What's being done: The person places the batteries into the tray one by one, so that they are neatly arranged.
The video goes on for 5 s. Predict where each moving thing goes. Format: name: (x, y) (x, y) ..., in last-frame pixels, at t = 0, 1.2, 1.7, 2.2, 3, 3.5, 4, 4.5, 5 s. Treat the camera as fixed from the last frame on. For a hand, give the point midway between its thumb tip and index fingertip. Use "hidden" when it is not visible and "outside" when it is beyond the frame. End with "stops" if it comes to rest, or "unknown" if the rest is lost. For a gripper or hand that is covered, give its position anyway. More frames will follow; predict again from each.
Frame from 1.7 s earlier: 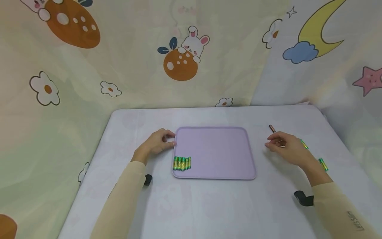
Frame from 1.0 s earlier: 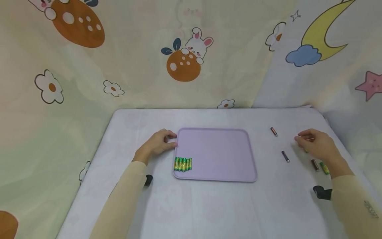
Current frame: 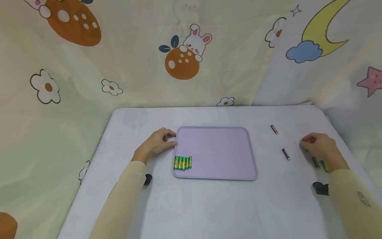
green and yellow battery: (304, 146) (231, 148) (206, 157) (195, 162) stops
right hand: (307, 143) (233, 145) (207, 155) (196, 159) (213, 158) (228, 155) (260, 150) (291, 148) (327, 153)

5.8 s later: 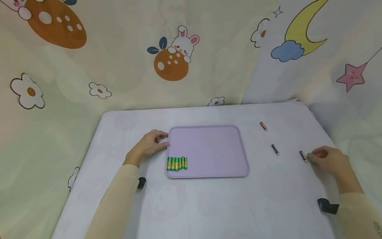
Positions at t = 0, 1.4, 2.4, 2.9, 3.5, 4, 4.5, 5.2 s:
green and yellow battery: hidden (238, 142) (191, 157) (189, 161) stops

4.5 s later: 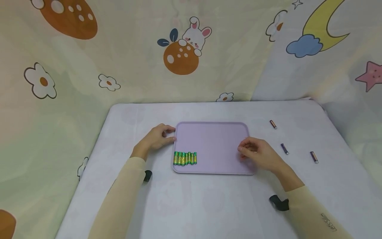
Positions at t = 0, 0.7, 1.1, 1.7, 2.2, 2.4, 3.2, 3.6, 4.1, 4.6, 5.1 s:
purple and orange battery: (315, 157) (315, 157) (315, 157) (315, 157) (313, 156) (310, 155) (263, 147) (232, 150) (215, 153) (203, 156) (200, 157)
right hand: (241, 150) (285, 143) (307, 150) (322, 152) (318, 155) (313, 154) (265, 144) (234, 148) (217, 151) (205, 154) (202, 155)

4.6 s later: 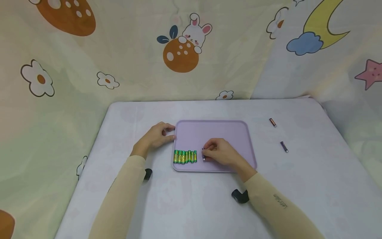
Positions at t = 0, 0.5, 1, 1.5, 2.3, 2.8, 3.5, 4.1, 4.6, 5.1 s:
purple and orange battery: (284, 147) (284, 147) (284, 147) (284, 147) (284, 147) (284, 147) (284, 147) (284, 147) (283, 147) (277, 144)
right hand: (205, 153) (202, 154) (201, 155) (207, 153) (238, 142) (259, 141) (284, 139) (290, 140) (286, 144) (277, 140)

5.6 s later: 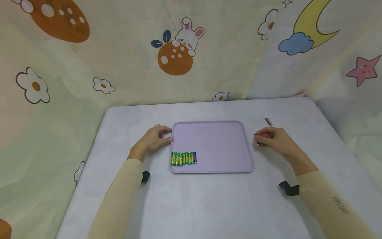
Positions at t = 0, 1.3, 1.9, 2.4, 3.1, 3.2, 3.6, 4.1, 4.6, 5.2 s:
purple and orange battery: (257, 140) (212, 149) (202, 156) (198, 157) stops
right hand: (257, 138) (213, 147) (203, 155) (199, 154) (204, 153) (207, 152) (219, 146) (240, 139) (254, 136) (270, 128)

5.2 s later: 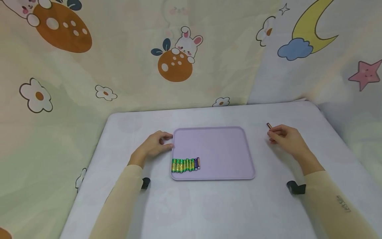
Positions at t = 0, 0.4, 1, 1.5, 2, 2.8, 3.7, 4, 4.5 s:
purple and orange battery: (270, 127) (270, 127) (270, 127) (269, 127) (268, 127) (247, 131) (218, 146) (211, 152) (204, 160)
right hand: (271, 133) (278, 128) (274, 123) (272, 125) (272, 126) (248, 130) (221, 144) (214, 150) (206, 158)

